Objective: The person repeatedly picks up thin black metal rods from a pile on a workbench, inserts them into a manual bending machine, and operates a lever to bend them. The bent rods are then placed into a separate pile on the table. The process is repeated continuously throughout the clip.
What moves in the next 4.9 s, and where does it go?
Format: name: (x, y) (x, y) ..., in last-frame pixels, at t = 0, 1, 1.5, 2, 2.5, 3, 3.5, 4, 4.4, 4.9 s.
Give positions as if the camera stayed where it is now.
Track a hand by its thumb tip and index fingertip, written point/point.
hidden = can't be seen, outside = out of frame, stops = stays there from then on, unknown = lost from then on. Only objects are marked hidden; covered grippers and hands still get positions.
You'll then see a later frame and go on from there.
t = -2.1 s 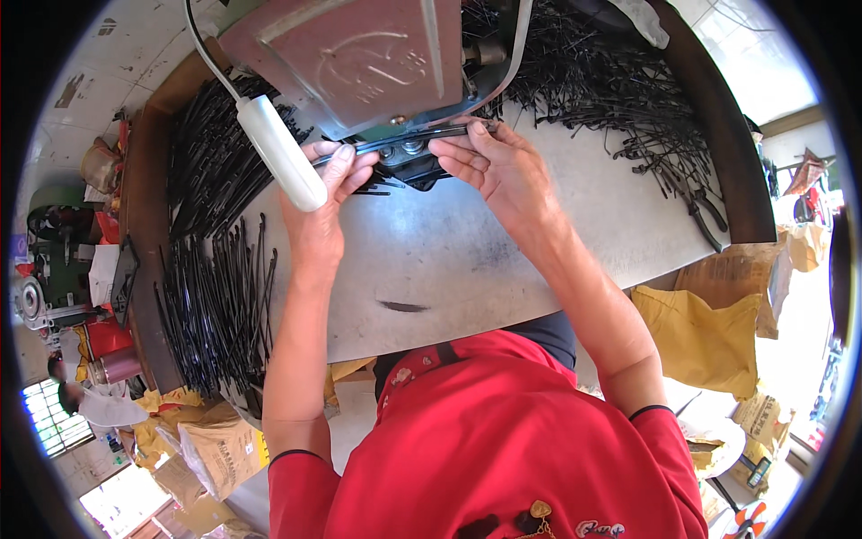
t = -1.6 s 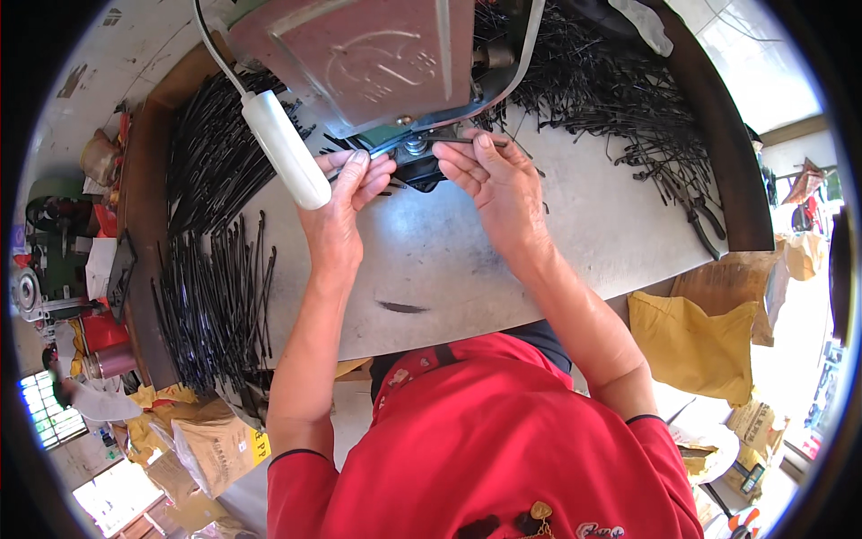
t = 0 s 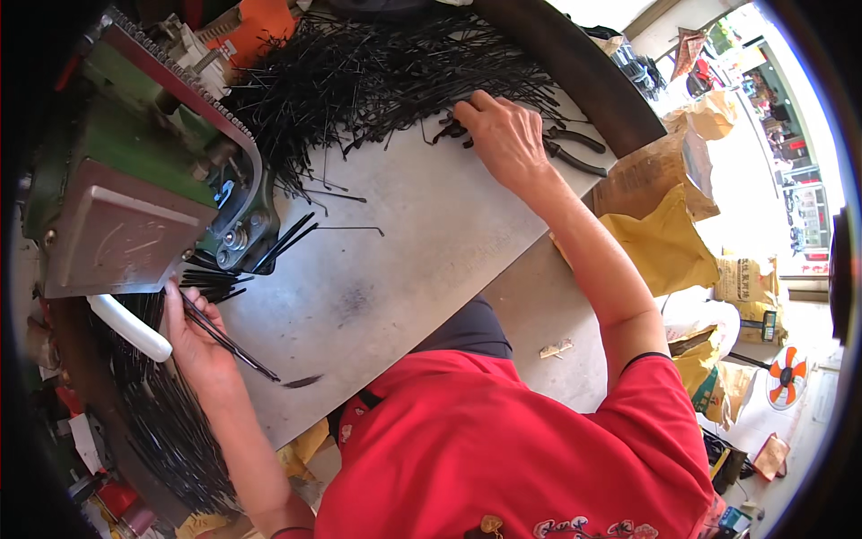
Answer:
folding black umbrella rib: (226, 340) (263, 315) (266, 315) (266, 315) (266, 313) (268, 314) (266, 314) (270, 318) (290, 319) (292, 304)
long thin black rod: hidden (316, 302) (316, 302) (313, 297) (318, 298) (316, 301) (316, 297) (327, 289) (325, 292) (323, 281)
left hand: (167, 286)/(173, 276) (235, 250)/(234, 242) (235, 247)/(233, 238) (234, 243)/(232, 235) (233, 242)/(233, 235) (232, 243)/(233, 235) (231, 244)/(231, 235) (240, 260)/(240, 264) (245, 254)/(239, 265) (241, 246)/(235, 255)
right hand: (476, 124)/(464, 116) (254, 243)/(266, 250) (249, 237)/(256, 243) (247, 234)/(251, 240) (245, 232)/(249, 241) (246, 235)/(249, 244) (243, 236)/(245, 244) (254, 243)/(264, 248) (264, 250)/(267, 261) (258, 237)/(261, 250)

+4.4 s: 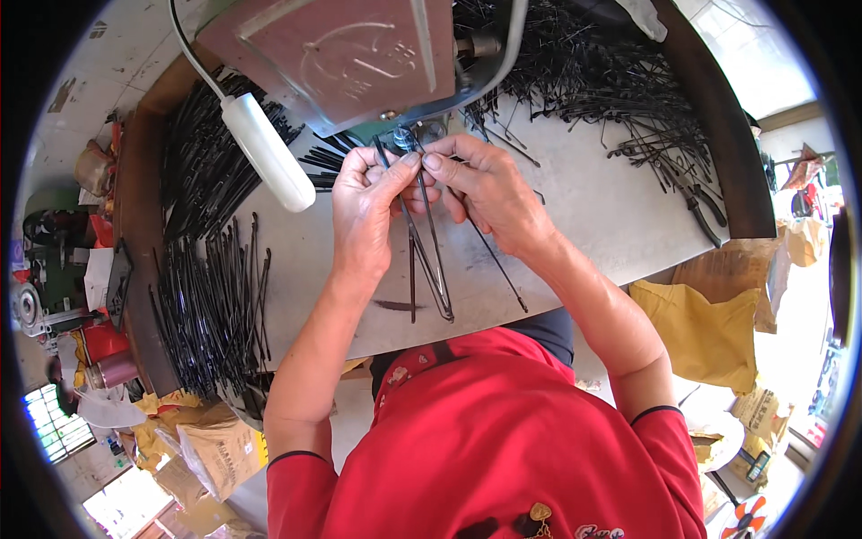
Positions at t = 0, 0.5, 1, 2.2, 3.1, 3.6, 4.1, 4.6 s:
folding black umbrella rib: (419, 240) (427, 227) (427, 223) (409, 231) (319, 288) (276, 318) stops
long thin black rod: (475, 229) (476, 218) (474, 215) (459, 233) hidden hidden hidden hidden
short hooked wire: (536, 191) (536, 191) (536, 191) (536, 191) (513, 184) (542, 199) (457, 168) (415, 152)
short black metal strut: hidden hidden hidden hidden (451, 170) (447, 186) (368, 173) (392, 162)
left hand: (412, 156)/(394, 165) (408, 147)/(392, 153) (405, 144)/(389, 155) (404, 150)/(387, 159) (301, 237)/(291, 214) (444, 192)/(439, 188) (375, 168)/(376, 148) (390, 155)/(391, 138)
right hand: (435, 162)/(427, 174) (431, 147)/(424, 161) (424, 144)/(419, 160) (424, 157)/(408, 162) (538, 192)/(540, 186) (554, 211)/(555, 206) (452, 175)/(445, 166) (433, 163)/(436, 154)

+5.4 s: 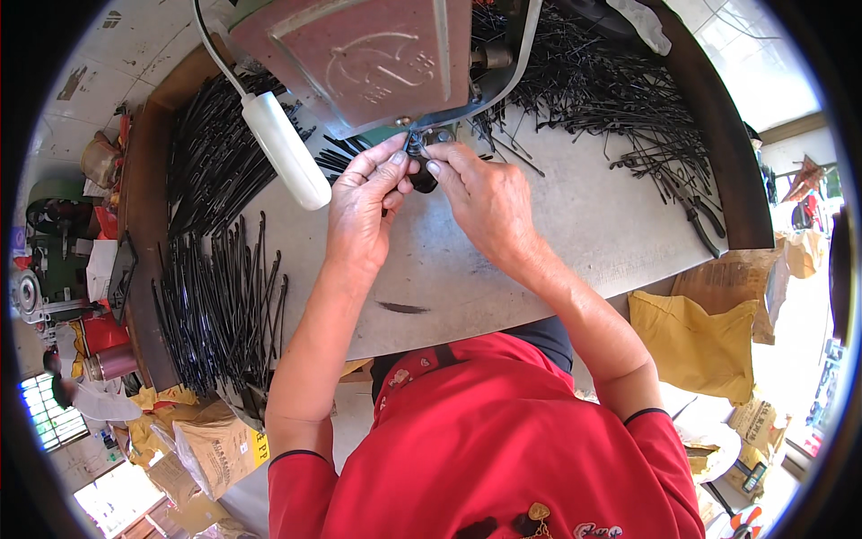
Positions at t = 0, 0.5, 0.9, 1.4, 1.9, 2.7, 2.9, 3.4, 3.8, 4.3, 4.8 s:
short hooked wire: (428, 159) (428, 156) (426, 157) (423, 162) (425, 156) (426, 155) (424, 155) (423, 158) (431, 154) (435, 205) (481, 210)
short black metal strut: (403, 167) (403, 166) (403, 168) (405, 169) (396, 158) (397, 156) (390, 173) (398, 162) (395, 154) (445, 215) (500, 206)
left hand: (401, 156)/(404, 140) (403, 158)/(403, 142) (404, 158)/(404, 140) (405, 160)/(406, 141) (395, 158)/(400, 143) (397, 154)/(399, 137) (398, 156)/(401, 142) (398, 160)/(402, 145) (392, 153)/(397, 140) (427, 195)/(425, 188) (296, 276)/(257, 248)
right hand: (438, 168)/(439, 155) (440, 169)/(436, 151) (436, 166)/(435, 153) (431, 170)/(433, 157) (439, 165)/(439, 156) (437, 167)/(438, 154) (434, 166)/(434, 156) (431, 166)/(438, 163) (436, 160)/(432, 161) (460, 201)/(450, 195) (508, 205)/(505, 195)

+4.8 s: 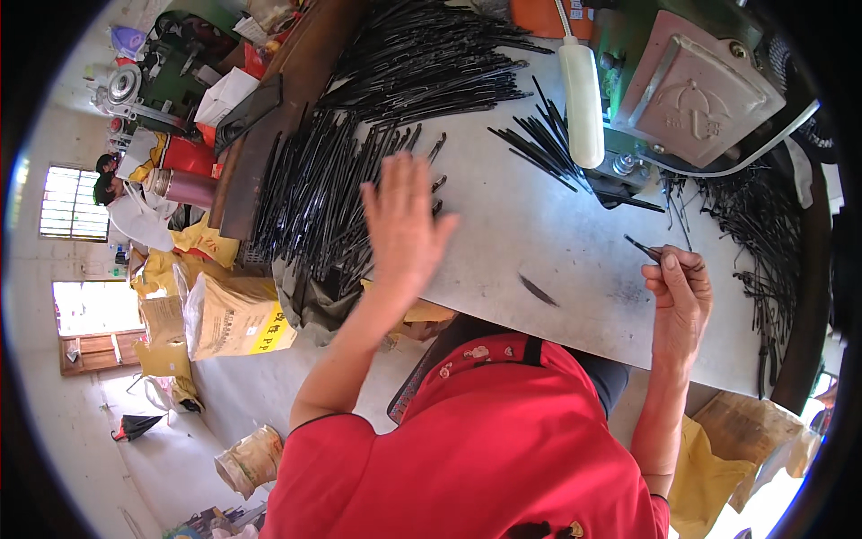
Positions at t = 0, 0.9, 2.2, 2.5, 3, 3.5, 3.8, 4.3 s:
short hooked wire: (652, 249) (600, 255) (642, 189) (640, 204) (640, 205) (642, 191) (629, 183) (629, 185)
short black metal strut: (655, 255) (616, 272) (644, 212) (646, 227) (643, 237) (646, 214) (634, 205) (633, 205)
folding black umbrella rib: hidden hidden hidden hidden (371, 187) (545, 216) (569, 217) (571, 218)
left hand: (445, 209)/(426, 162) (466, 122)/(471, 113) (580, 118)/(585, 112) (522, 111)/(537, 103) (385, 180)/(389, 169) (592, 166)/(592, 149) (602, 169)/(603, 152) (608, 167)/(609, 152)
right hand: (666, 258)/(666, 248) (616, 277)/(618, 270) (647, 202)/(630, 195) (647, 213)/(631, 206) (643, 223)/(629, 217) (646, 199)/(631, 191) (635, 191)/(622, 186) (634, 193)/(622, 186)

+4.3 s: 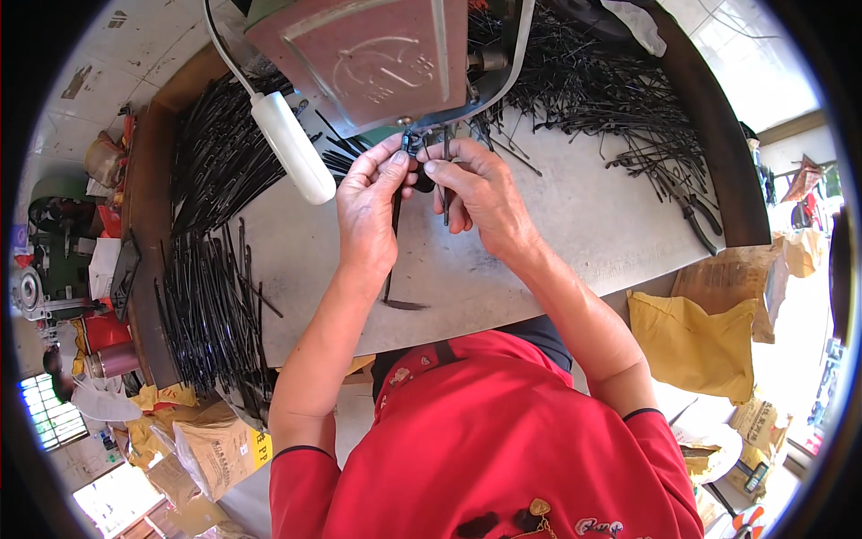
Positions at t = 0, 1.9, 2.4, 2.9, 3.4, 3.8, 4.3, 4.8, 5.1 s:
short hooked wire: (431, 159) (438, 175) (450, 175) hidden hidden hidden hidden hidden hidden
short black metal strut: (446, 175) (430, 198) (446, 186) (458, 198) (451, 177) (456, 138) stops
folding black umbrella rib: (396, 222) (416, 239) (419, 239) (423, 237) (420, 201) (397, 143) (395, 143) (393, 140) (387, 139)
left hand: (403, 156)/(403, 140) (424, 219)/(424, 195) (419, 222)/(431, 205) (423, 227)/(430, 205) (408, 217)/(405, 186) (358, 152)/(347, 146) (366, 159)/(355, 151) stops
right hand: (437, 165)/(427, 164) (430, 188)/(430, 173) (452, 187)/(458, 171) (463, 191)/(472, 181) (462, 168)/(459, 169) (482, 134)/(464, 132) (484, 137)/(468, 138) (486, 130)/(472, 133) (480, 131)/(466, 136)

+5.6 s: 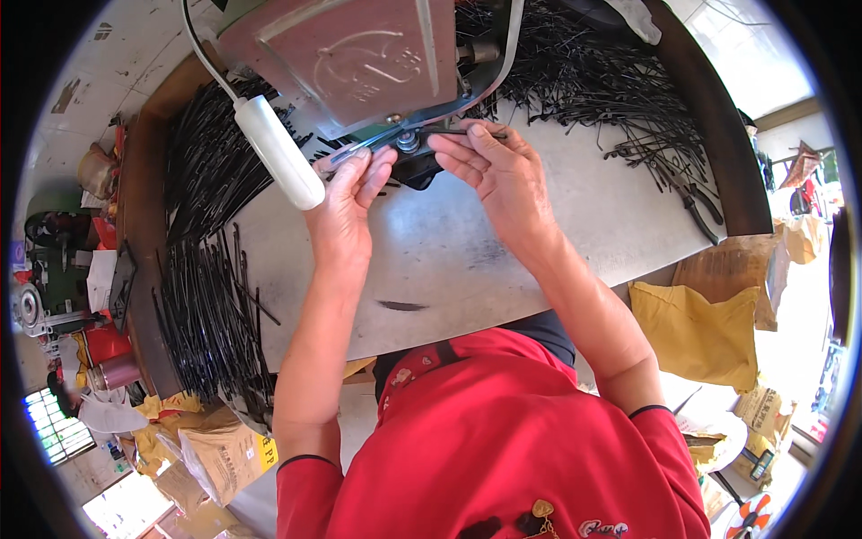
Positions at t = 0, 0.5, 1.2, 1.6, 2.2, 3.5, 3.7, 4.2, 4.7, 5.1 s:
short black metal strut: (463, 132) (460, 132) (444, 127) hidden hidden hidden hidden hidden hidden hidden
folding black umbrella rib: (381, 136) (380, 137) (380, 136) (317, 186) (327, 232) (393, 227) stops
left hand: (360, 153)/(354, 150) (354, 156)/(349, 151) (344, 150)/(328, 138) (292, 161)/(304, 154) (295, 166)/(308, 156) (400, 150)/(397, 146) (401, 149)/(401, 142) (400, 148)/(399, 140) (399, 143)/(399, 137) (402, 149)/(396, 151)
right hand: (482, 124)/(467, 129) (479, 123)/(463, 128) (476, 100)/(461, 109) (543, 264)/(496, 265) (578, 307)/(548, 297) (434, 157)/(442, 165) (430, 148)/(433, 160) (422, 142)/(420, 155) (421, 141)/(416, 153) (415, 143)/(417, 154)

